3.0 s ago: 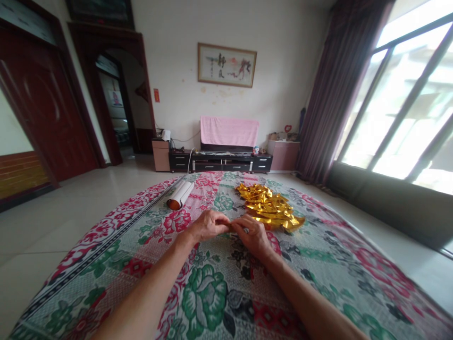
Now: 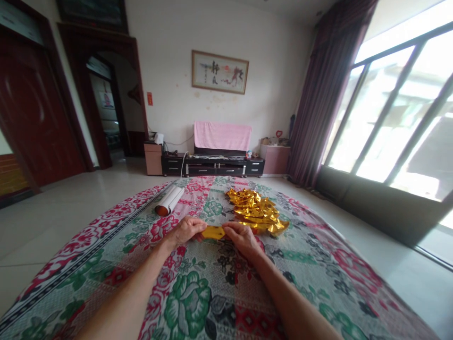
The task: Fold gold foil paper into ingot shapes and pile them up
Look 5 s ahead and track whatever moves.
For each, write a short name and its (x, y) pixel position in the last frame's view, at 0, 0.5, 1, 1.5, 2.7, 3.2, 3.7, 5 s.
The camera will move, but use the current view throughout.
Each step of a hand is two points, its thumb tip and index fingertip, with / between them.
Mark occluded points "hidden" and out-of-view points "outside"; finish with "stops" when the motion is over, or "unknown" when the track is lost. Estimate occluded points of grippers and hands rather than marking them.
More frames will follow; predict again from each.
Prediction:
folded gold foil paper: (213, 232) (216, 230) (217, 225) (217, 225) (216, 228) (217, 225) (218, 224) (221, 225)
left hand: (208, 226)/(210, 229) (210, 223)/(211, 227) (210, 224)/(211, 224) (211, 228)/(213, 222) (208, 228)/(216, 221) (211, 224)/(218, 218) stops
right hand: (225, 229)/(221, 229) (225, 229)/(222, 228) (227, 226)/(222, 225) (227, 226)/(222, 226) (225, 228)/(222, 222) (226, 224)/(222, 220) (228, 221)/(223, 217) (230, 223)/(226, 218)

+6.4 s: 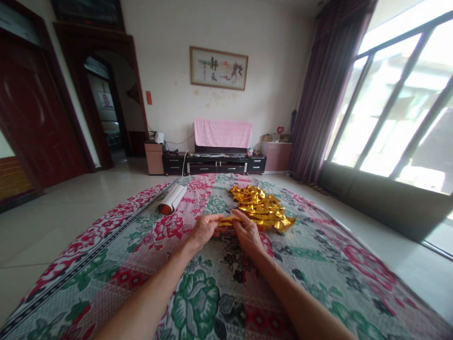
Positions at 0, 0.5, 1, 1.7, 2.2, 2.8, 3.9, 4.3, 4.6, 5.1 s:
left hand: (219, 223)/(225, 215) (220, 222)/(225, 215) (219, 221)/(225, 216) (219, 221)/(225, 215) (220, 222)/(224, 215) (220, 225)/(225, 218) (220, 225)/(227, 219) (220, 224)/(227, 218) (218, 222)/(222, 220) (214, 222)/(217, 223)
right hand: (234, 221)/(230, 211) (233, 220)/(228, 215) (233, 221)/(227, 217) (232, 221)/(228, 217) (231, 221)/(227, 217) (230, 221)/(227, 216) (230, 222)/(225, 219) (230, 222)/(224, 219) (230, 223)/(228, 212) (229, 223)/(229, 211)

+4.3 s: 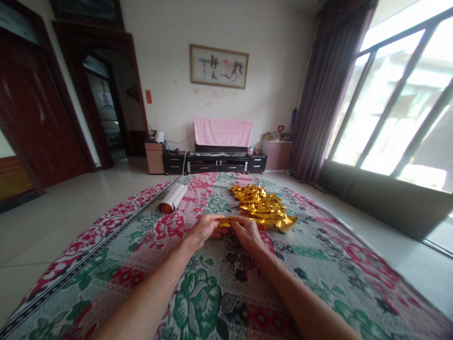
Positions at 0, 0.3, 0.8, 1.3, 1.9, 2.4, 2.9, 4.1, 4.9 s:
left hand: (222, 223)/(228, 217) (219, 221)/(224, 219) (216, 221)/(218, 221) (217, 221)/(221, 222) (218, 224)/(222, 219) stops

